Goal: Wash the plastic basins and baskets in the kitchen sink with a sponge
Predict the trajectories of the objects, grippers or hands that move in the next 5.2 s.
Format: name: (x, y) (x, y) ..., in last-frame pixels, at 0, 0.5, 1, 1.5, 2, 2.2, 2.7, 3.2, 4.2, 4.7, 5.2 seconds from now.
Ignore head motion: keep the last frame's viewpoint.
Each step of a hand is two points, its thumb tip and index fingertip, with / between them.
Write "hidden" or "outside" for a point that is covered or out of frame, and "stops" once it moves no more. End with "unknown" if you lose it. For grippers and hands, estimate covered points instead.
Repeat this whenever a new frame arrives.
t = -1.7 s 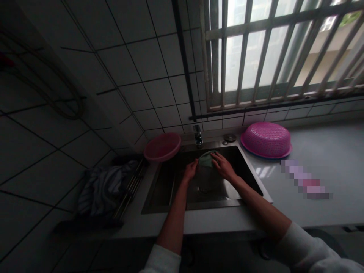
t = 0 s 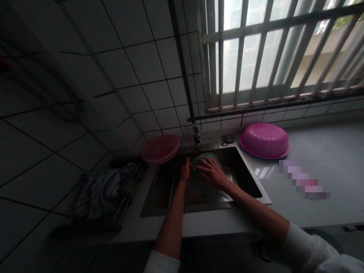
green sponge: (202, 164) (202, 165) (209, 163) (200, 165) (200, 165) (205, 162) (204, 163) (202, 164) (198, 165) (201, 162) (202, 163)
right hand: (203, 174)/(197, 167) (206, 174)/(198, 168) (213, 162)/(210, 156) (201, 176)/(196, 167) (202, 173)/(197, 167) (207, 166)/(203, 159) (206, 168)/(203, 160) (204, 170)/(201, 162) (205, 173)/(197, 166) (203, 172)/(199, 164) (205, 169)/(201, 161)

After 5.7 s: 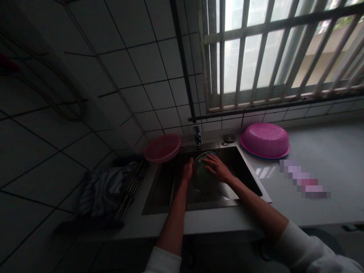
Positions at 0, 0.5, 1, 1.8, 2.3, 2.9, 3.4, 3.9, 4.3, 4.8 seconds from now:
green sponge: (202, 165) (204, 162) (205, 164) (203, 167) (206, 164) (206, 163) (209, 160) (211, 160) (205, 162) (201, 164)
right hand: (207, 169)/(202, 161) (207, 168)/(203, 160) (208, 166)/(204, 159) (207, 167)/(203, 160) (210, 163)/(208, 156) (209, 164)/(209, 156) (210, 164)/(210, 155) (210, 163)/(210, 154) (206, 168)/(202, 160) (204, 173)/(198, 165)

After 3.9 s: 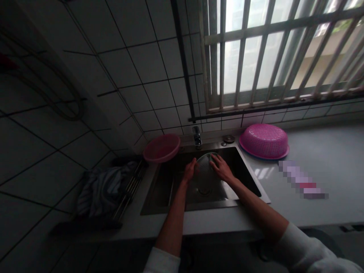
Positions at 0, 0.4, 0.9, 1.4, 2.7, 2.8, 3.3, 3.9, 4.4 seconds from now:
green sponge: (210, 160) (204, 162) (200, 164) (205, 168) (202, 163) (198, 169) (197, 170) (199, 166) (201, 164)
left hand: (195, 157)/(199, 166) (194, 157)/(198, 165) (195, 158)/(198, 165) (191, 162)/(193, 157) (192, 156)/(197, 166) unknown
right hand: (210, 163)/(209, 155) (205, 168)/(201, 160) (203, 173)/(197, 166) (208, 166)/(205, 159) (205, 170)/(200, 162) (201, 177)/(195, 168) (198, 181)/(191, 173) (202, 176)/(195, 166) (202, 175)/(197, 165)

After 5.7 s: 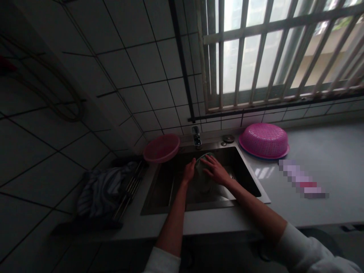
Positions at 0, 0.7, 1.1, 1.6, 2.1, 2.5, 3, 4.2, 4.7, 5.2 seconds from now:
green sponge: (202, 163) (210, 157) (199, 166) (207, 161) (206, 161) (201, 163) (199, 165) (201, 162) (204, 162) (198, 165)
left hand: (195, 158)/(198, 167) (197, 158)/(198, 166) (190, 161)/(194, 163) (193, 157)/(198, 167) (195, 158)/(199, 167) (195, 158)/(198, 166) (195, 157)/(199, 163) (193, 161)/(196, 156) (190, 157)/(196, 165) (194, 157)/(197, 163)
right hand: (205, 170)/(201, 161) (210, 162)/(211, 152) (200, 175)/(196, 164) (206, 165)/(206, 156) (206, 166)/(206, 156) (203, 171)/(199, 162) (201, 174)/(195, 166) (206, 166)/(205, 157) (206, 166)/(205, 158) (200, 176)/(195, 166)

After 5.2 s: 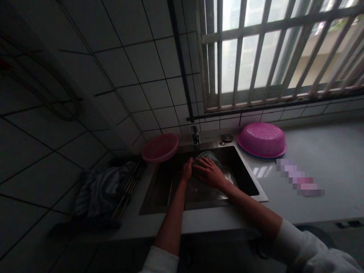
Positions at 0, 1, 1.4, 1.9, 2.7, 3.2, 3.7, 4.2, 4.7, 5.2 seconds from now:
green sponge: (197, 165) (201, 161) (205, 161) (199, 162) (208, 162) (198, 165) (206, 162) (207, 161) (206, 160) (201, 161)
right hand: (199, 175)/(194, 165) (204, 167)/(201, 158) (207, 163)/(205, 155) (201, 171)/(197, 162) (212, 158)/(211, 152) (198, 174)/(194, 164) (208, 161)/(208, 154) (208, 160)/(209, 153) (205, 164)/(206, 154) (203, 167)/(201, 157)

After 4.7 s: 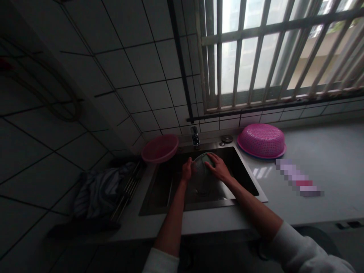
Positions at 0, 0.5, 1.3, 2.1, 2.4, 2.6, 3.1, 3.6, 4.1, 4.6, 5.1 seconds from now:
green sponge: (205, 161) (200, 162) (209, 161) (205, 161) (198, 166) (202, 162) (199, 164) (202, 163) (196, 168) (198, 165) (207, 160)
right hand: (205, 164)/(205, 155) (202, 168)/(201, 158) (209, 160)/(209, 154) (205, 165)/(205, 156) (197, 177)/(194, 166) (204, 166)/(203, 158) (200, 173)/(197, 162) (205, 166)/(205, 158) (195, 181)/(188, 175) (198, 178)/(193, 167) (207, 163)/(207, 156)

